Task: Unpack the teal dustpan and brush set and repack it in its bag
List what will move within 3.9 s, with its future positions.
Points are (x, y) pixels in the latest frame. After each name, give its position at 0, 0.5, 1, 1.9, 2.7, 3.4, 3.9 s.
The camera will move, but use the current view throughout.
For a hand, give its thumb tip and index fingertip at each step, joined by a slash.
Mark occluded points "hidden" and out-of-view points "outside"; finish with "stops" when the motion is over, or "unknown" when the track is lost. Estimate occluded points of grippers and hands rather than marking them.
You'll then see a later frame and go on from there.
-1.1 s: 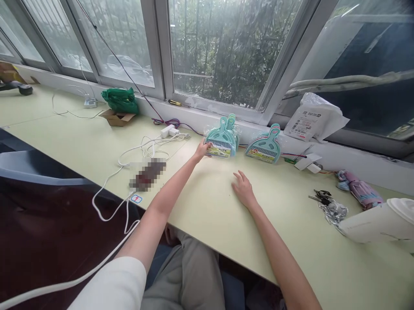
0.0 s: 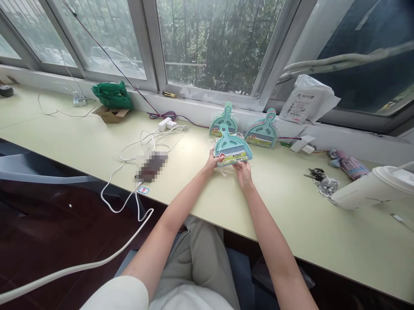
teal dustpan: (232, 148) (233, 153) (241, 151) (222, 150) (231, 162) (220, 164) (245, 176)
teal hand brush with blue bristles: (231, 146) (231, 151) (240, 149) (222, 151) (237, 163) (255, 179) (245, 173)
colorful paper label card: (233, 158) (235, 160) (246, 158) (268, 164) (278, 168) stops
clear plastic bag: (231, 152) (227, 155) (198, 139) (185, 141) stops
left hand: (225, 157)/(219, 149) (216, 149)/(216, 152) (184, 145)/(188, 145) (212, 148)/(213, 149) (226, 155)/(230, 152) (209, 154)/(208, 156) (231, 166)/(230, 169)
right hand: (238, 161)/(241, 159) (238, 162)/(243, 158) (246, 162)/(250, 157) (264, 166)/(263, 165) (244, 156)/(243, 159) (249, 171)/(254, 171) (238, 168)/(238, 168)

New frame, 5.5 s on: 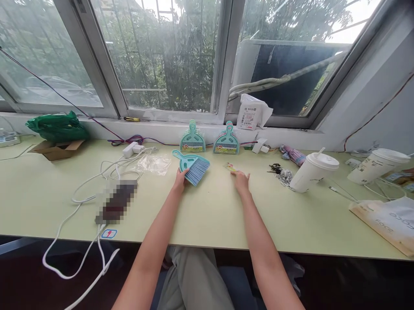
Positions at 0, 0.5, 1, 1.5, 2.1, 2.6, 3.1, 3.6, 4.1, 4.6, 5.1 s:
teal dustpan: (193, 166) (192, 168) (199, 172) (201, 169) (209, 169) (216, 167) (206, 173) (199, 179) (206, 170) (206, 168) (206, 166)
teal hand brush with blue bristles: (193, 166) (193, 168) (199, 172) (200, 168) (207, 168) (215, 166) (204, 173) (197, 178) (205, 168) (205, 166) (205, 164)
colorful paper label card: (232, 169) (220, 177) (216, 173) (206, 175) (214, 174) (221, 171) (212, 177) (205, 181) (211, 175) (211, 173) (211, 171)
clear plastic bag: (154, 164) (154, 164) (154, 164) (154, 164) (154, 164) (191, 177) (172, 169) (176, 167) (179, 157) (187, 157) (196, 157)
left hand: (189, 168)/(186, 165) (189, 170)/(186, 166) (197, 171)/(194, 170) (202, 176)/(196, 170) (184, 168)/(177, 162) (192, 176)/(186, 177) (176, 172)/(178, 173) (181, 172)/(184, 168) (177, 165)/(163, 162) (191, 168)/(185, 160) (202, 173)/(203, 166)
right hand: (238, 178)/(230, 174) (217, 181)/(217, 176) (217, 169)/(217, 167) (204, 175)/(205, 170) (215, 173)/(219, 170) (222, 171)/(225, 169) (213, 175)/(216, 171) (207, 178)/(209, 174) (211, 174)/(214, 172) stops

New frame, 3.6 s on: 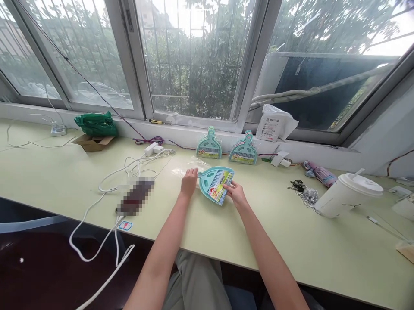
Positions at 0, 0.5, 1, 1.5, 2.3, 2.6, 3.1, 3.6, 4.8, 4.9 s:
teal dustpan: (215, 183) (223, 175) (223, 173) (223, 171) (225, 167) (227, 167) (234, 165) (237, 168) (229, 170) (229, 170)
teal hand brush with blue bristles: (213, 183) (221, 174) (222, 171) (222, 169) (224, 165) (226, 165) (233, 163) (236, 165) (228, 167) (228, 167)
colorful paper label card: (221, 187) (227, 182) (228, 179) (228, 177) (228, 176) (230, 176) (236, 174) (238, 176) (232, 177) (232, 177)
clear plastic bag: (193, 169) (197, 159) (205, 160) (215, 161) (221, 163) (223, 162) (233, 165) (237, 168) (230, 174) (230, 174)
left hand: (197, 174)/(200, 171) (194, 167)/(182, 162) (208, 171)/(202, 163) (219, 177)/(220, 171) (216, 175)/(203, 167) (222, 177)/(205, 167) (230, 182)/(211, 168) (232, 181)/(229, 176) (224, 179)/(221, 175) (224, 179)/(221, 175)
right hand: (222, 184)/(225, 179) (227, 180)/(230, 178) (229, 178)/(231, 176) (229, 178)/(231, 176) (230, 177)/(233, 175) (231, 177)/(234, 175) (236, 175)/(238, 174) (239, 175)/(242, 174) (235, 175)/(236, 175) (237, 175)/(238, 175)

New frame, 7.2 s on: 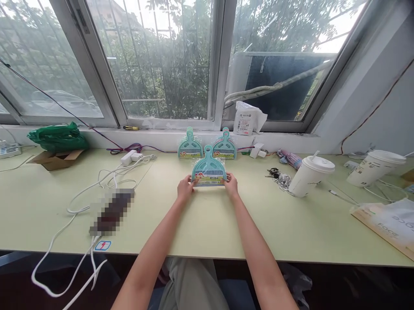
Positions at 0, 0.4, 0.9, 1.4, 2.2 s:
teal dustpan: (209, 171) (221, 163) (222, 148) stops
teal hand brush with blue bristles: (209, 169) (221, 161) (222, 147) stops
colorful paper label card: (209, 179) (221, 171) (221, 156) stops
clear plastic bag: (209, 172) (221, 165) (222, 149) stops
left hand: (199, 181)/(196, 177) (210, 170)/(208, 170) (212, 155)/(208, 146) (211, 152)/(210, 146) (212, 151)/(211, 151)
right hand: (220, 178)/(224, 175) (233, 170)/(234, 167) (232, 155)/(236, 146) (233, 151)/(236, 143) (232, 151)/(235, 143)

